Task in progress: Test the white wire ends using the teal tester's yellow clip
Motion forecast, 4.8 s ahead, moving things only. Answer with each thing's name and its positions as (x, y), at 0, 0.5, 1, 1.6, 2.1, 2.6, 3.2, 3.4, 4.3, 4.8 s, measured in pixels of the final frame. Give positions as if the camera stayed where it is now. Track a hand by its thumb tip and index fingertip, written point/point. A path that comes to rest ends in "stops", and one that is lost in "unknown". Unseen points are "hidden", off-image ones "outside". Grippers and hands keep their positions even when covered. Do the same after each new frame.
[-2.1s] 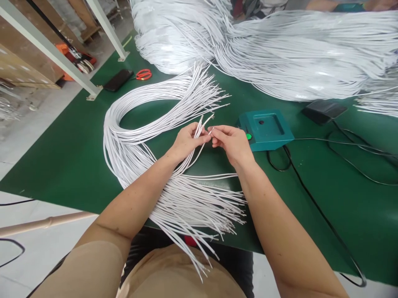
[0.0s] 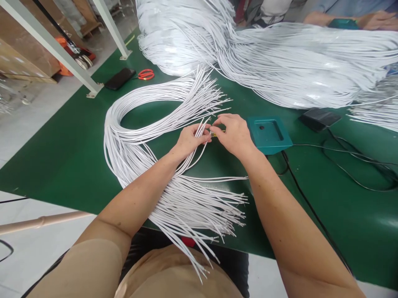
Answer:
right hand: (215, 127)/(214, 128) (215, 129)/(214, 134) (227, 133)/(224, 135) (241, 124)/(246, 113) unknown

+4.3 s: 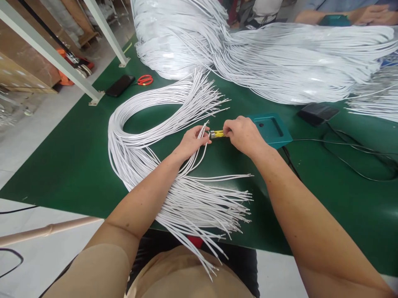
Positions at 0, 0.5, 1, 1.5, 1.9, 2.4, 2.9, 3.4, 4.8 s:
small bunch of white wires: (194, 156) (194, 157) (191, 154) (196, 157) (199, 159) (201, 161) (200, 157) (196, 157) (193, 155)
left hand: (211, 138)/(210, 130) (210, 139)/(210, 131) (208, 132)/(206, 125) (216, 142)/(209, 134) (219, 145)/(211, 138) (220, 146)/(211, 142) (219, 141)/(216, 129) (216, 141)/(215, 131) (209, 139)/(207, 128)
right hand: (231, 132)/(225, 135) (241, 123)/(243, 113) (197, 160)/(201, 162) (214, 137)/(215, 137) (217, 135)/(217, 137) (222, 129)/(222, 141) (219, 133)/(217, 136) (227, 132)/(224, 128) (236, 127)/(235, 120)

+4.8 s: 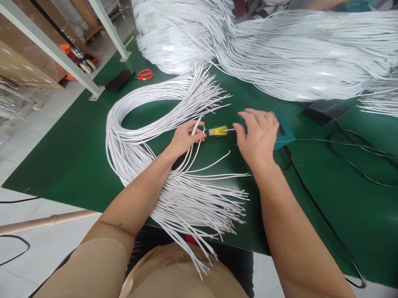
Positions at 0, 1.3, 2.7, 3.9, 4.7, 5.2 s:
left hand: (207, 136)/(205, 125) (214, 141)/(211, 134) (210, 136)/(207, 129) (203, 128)/(201, 134) (208, 144)/(203, 138) (210, 144)/(201, 137)
right hand: (235, 124)/(234, 116) (216, 134)/(212, 138) (227, 132)/(223, 132) (194, 156)/(194, 160) (207, 146)/(208, 151) (211, 135)/(210, 137)

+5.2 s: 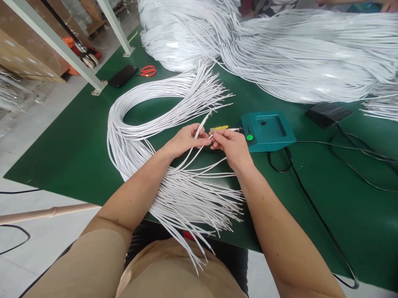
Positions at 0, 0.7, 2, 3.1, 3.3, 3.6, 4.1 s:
left hand: (211, 142)/(202, 135) (215, 143)/(203, 138) (210, 136)/(211, 126) (207, 134)/(207, 124) (208, 132)/(208, 129) (210, 133)/(212, 129) (215, 139)/(206, 136)
right hand: (212, 133)/(211, 135) (216, 126)/(220, 142) (227, 133)/(223, 129) (219, 134)/(215, 131) (194, 155)/(195, 157) (212, 139)/(209, 144) (218, 130)/(216, 129)

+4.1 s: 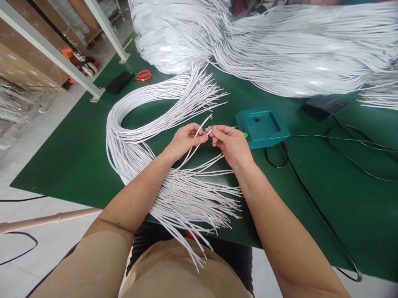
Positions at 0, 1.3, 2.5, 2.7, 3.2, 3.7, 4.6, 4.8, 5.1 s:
left hand: (209, 138)/(201, 135) (209, 137)/(211, 126) (207, 140)/(206, 130) (205, 140)/(205, 129) (202, 133)/(202, 128) (208, 135)/(208, 132) (211, 138)/(212, 140) (211, 138)/(212, 141) (210, 136)/(210, 138)
right hand: (211, 129)/(210, 129) (211, 129)/(210, 134) (225, 126)/(222, 126) (238, 121)/(243, 108) (195, 148)/(193, 150) (209, 132)/(207, 136) (215, 119)/(213, 132) (214, 120)/(217, 135) (215, 120)/(213, 131)

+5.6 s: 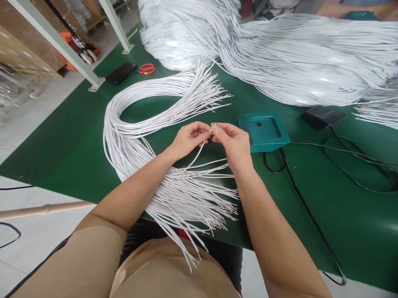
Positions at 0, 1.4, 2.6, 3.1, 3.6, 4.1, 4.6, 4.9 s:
small bunch of white wires: (200, 151) (199, 153) (197, 158) (201, 176) (198, 177) (206, 170) (212, 163) (212, 181)
left hand: (212, 134)/(211, 131) (207, 138)/(208, 128) (208, 142)/(208, 136) (205, 201)/(212, 168) (161, 184)/(163, 159) (217, 191)/(220, 165) (219, 178)/(207, 175) (228, 190)/(218, 185)
right hand: (214, 125)/(213, 127) (223, 128)/(218, 129) (294, 186)/(302, 176) (295, 189)/(301, 180) (297, 192)/(302, 181) stops

